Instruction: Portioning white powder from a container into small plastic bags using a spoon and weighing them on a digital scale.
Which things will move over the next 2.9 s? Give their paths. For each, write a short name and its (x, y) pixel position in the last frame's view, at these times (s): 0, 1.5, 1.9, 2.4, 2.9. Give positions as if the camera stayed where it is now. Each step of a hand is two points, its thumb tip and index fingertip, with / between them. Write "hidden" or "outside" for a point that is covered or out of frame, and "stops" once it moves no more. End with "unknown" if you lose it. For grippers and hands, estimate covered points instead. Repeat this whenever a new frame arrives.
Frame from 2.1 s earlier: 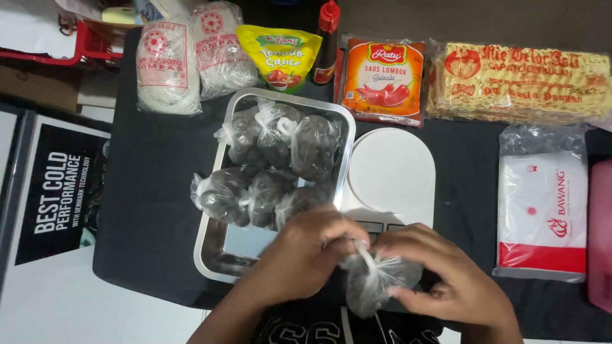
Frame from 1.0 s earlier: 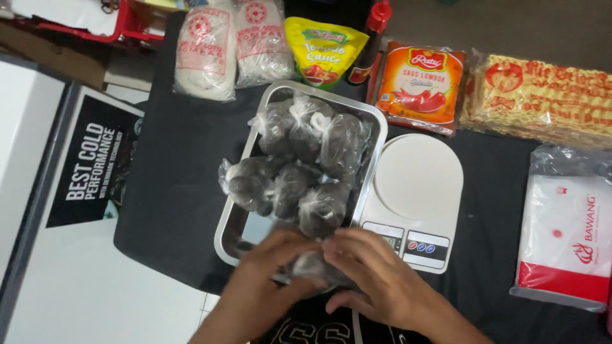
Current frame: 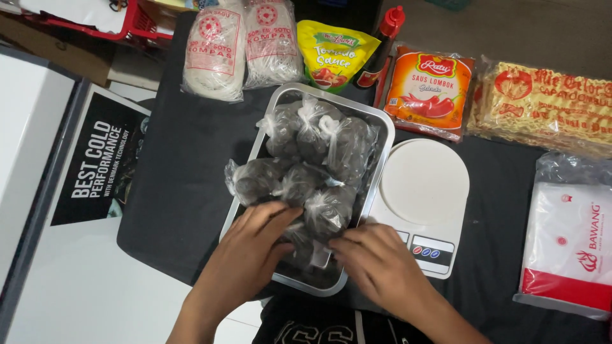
knotted plastic bag of dark contents: (302, 248) (184, 244) stops
metal tray: (308, 189) (196, 188) (189, 185) stops
left hand: (290, 246)/(299, 212) (118, 208)/(124, 184) (112, 207)/(126, 205) (361, 220)/(368, 197) (380, 201)/(382, 174)
right hand: (337, 261)/(332, 243) (263, 217)/(262, 186) (255, 213)/(256, 177) (489, 229)/(493, 208) (470, 219)/(470, 206)

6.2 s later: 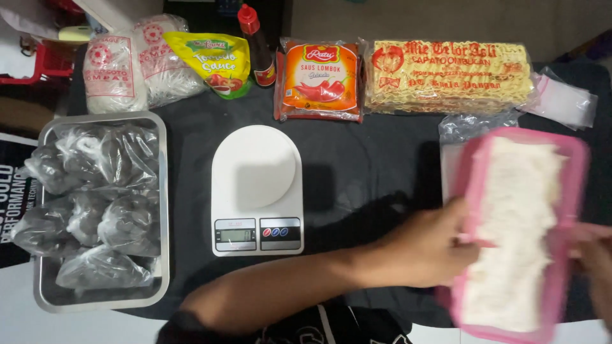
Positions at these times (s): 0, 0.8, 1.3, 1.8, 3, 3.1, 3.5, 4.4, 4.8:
pink container of white powder: (514, 236) (336, 202) (337, 202) (337, 202) (342, 205) stops
red and white Bawang plastic bag pack: (461, 143) (461, 143) (461, 143) (461, 143) (461, 143) (461, 143) (461, 143) (409, 193) (410, 197)
stack of small zip bags: (560, 101) (560, 101) (560, 101) (560, 101) (553, 116) (554, 117) (549, 111) (541, 102) (541, 102)
left hand: (474, 247)/(467, 233) (305, 215)/(307, 211) (229, 183)/(216, 151) (234, 182)/(214, 149) (229, 175)/(205, 146) (229, 176)/(205, 146) (229, 175)/(205, 146) (234, 176)/(212, 148) (233, 176)/(210, 148)
right hand: (555, 231)/(540, 235) (384, 195)/(377, 194) (381, 199)/(382, 171) (386, 197)/(382, 172) (548, 115)/(552, 90) (551, 108)/(556, 87) (567, 104)/(574, 79) (437, 192)/(454, 193) (554, 121)/(556, 105)

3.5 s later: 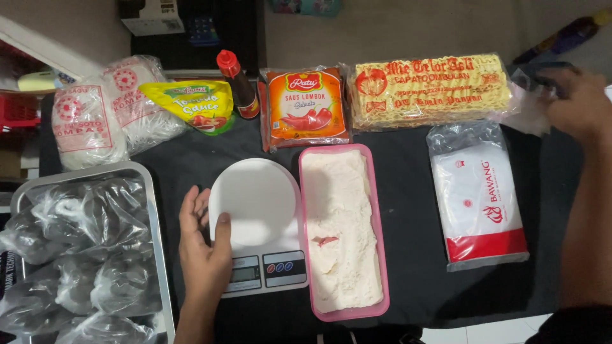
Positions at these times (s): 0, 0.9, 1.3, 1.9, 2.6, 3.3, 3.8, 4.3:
red and white Bawang plastic bag pack: (476, 196) (413, 216) stops
stack of small zip bags: (524, 107) (520, 106) (520, 106) (522, 110) (528, 155) (406, 225) (398, 247) (398, 247)
left hand: (223, 218)/(194, 189) (229, 218)/(201, 190) (228, 219)/(199, 190) (224, 219)/(196, 190) (225, 220)/(197, 191) (229, 219)/(204, 192) stops
right hand: (540, 98)/(543, 74) (432, 202)/(447, 199) (531, 119)/(531, 103) (507, 127)/(533, 88) (523, 167)/(533, 154) (400, 224)/(424, 202) (415, 223)/(416, 204) (407, 224)/(413, 195)

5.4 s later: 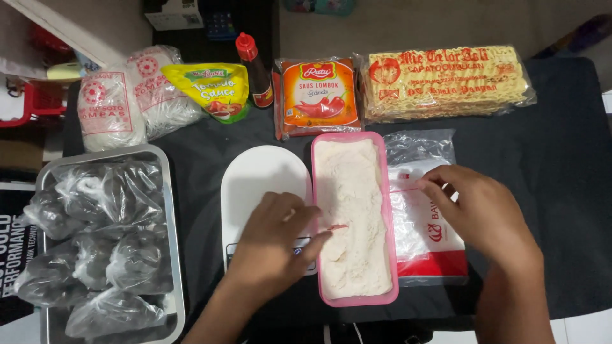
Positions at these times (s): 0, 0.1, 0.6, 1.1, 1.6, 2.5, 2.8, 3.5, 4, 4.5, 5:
small clear zip bag: (409, 210) (410, 212) (411, 201) (415, 187) (381, 178) (351, 188) (353, 191) (348, 194) (352, 190) (357, 197) (357, 194)
left hand: (325, 233)/(318, 214) (335, 232)/(322, 220) (334, 213)/(327, 202) (368, 189)/(364, 185) (355, 194)/(346, 207) (340, 196)/(342, 202) (344, 201)/(344, 200) (338, 201)/(329, 208) (331, 198)/(346, 190) (340, 202)/(348, 195) (340, 197)/(346, 193)
right hand: (423, 187)/(424, 189) (412, 193)/(422, 192) (424, 189)/(424, 179) (422, 170)/(415, 168) (377, 189)/(373, 147) (340, 221)/(348, 168) (342, 218)/(350, 172) (335, 226)/(345, 179) (342, 220)/(350, 174) (342, 224)/(348, 173) (346, 219)/(351, 174)

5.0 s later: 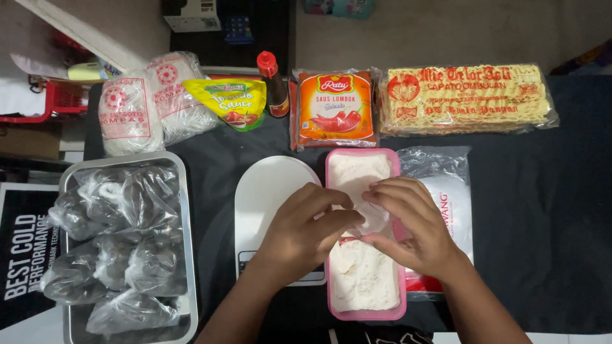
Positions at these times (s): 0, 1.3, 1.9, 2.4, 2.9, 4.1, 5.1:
small clear zip bag: (371, 218) (377, 223) (382, 208) (385, 207) (378, 210) (378, 230) (373, 228)
small red plastic spoon: (346, 240) hidden (347, 228) (342, 217) (327, 214) (360, 225) (361, 222)
left hand: (355, 220)/(361, 219) (342, 236)/(368, 230) (341, 232)/(334, 237) (333, 223)/(328, 227) (304, 217)/(303, 230) (358, 228)/(356, 223) (353, 226)/(349, 220)
right hand: (359, 240)/(366, 197) (360, 246)/(362, 208) (369, 230)/(371, 192) (368, 234)/(374, 186) (363, 237)/(371, 189) (355, 248)/(361, 212) (359, 246)/(362, 206)

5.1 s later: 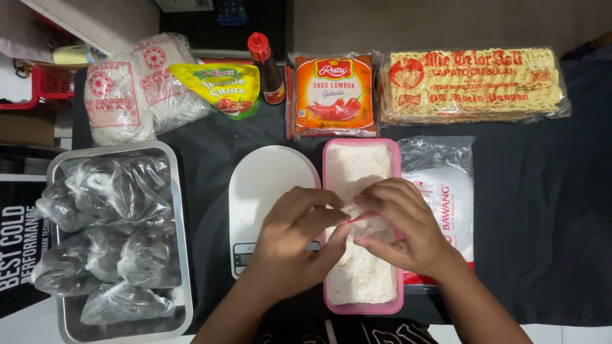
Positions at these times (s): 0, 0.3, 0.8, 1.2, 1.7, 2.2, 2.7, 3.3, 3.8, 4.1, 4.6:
small clear zip bag: (371, 225) (393, 210) (379, 216) (378, 226) (380, 231) (394, 220) (397, 206) (379, 212) (375, 213) (378, 217) (374, 218)
small red plastic spoon: (358, 219) (339, 200) (347, 210) (348, 211) (348, 210) (343, 200) (338, 186) (321, 187) (362, 207) (370, 212) (367, 214)
left hand: (349, 224)/(345, 218) (322, 216)/(322, 215) (340, 213)/(335, 214) (338, 217)/(333, 216) (342, 215)/(335, 219) (337, 209)/(327, 219) (331, 202)/(325, 204) (293, 186)/(299, 199) (348, 218)/(349, 219) (345, 218)/(364, 216) (358, 221)/(360, 216)
right hand: (355, 242)/(360, 201) (379, 234)/(385, 189) (369, 242)/(371, 193) (367, 251)/(367, 202) (364, 263)/(356, 211) (380, 246)/(378, 195) (387, 230)/(394, 179) (366, 232)/(377, 184) (358, 234)/(369, 186) (361, 235)/(371, 192) (356, 240)/(367, 191)

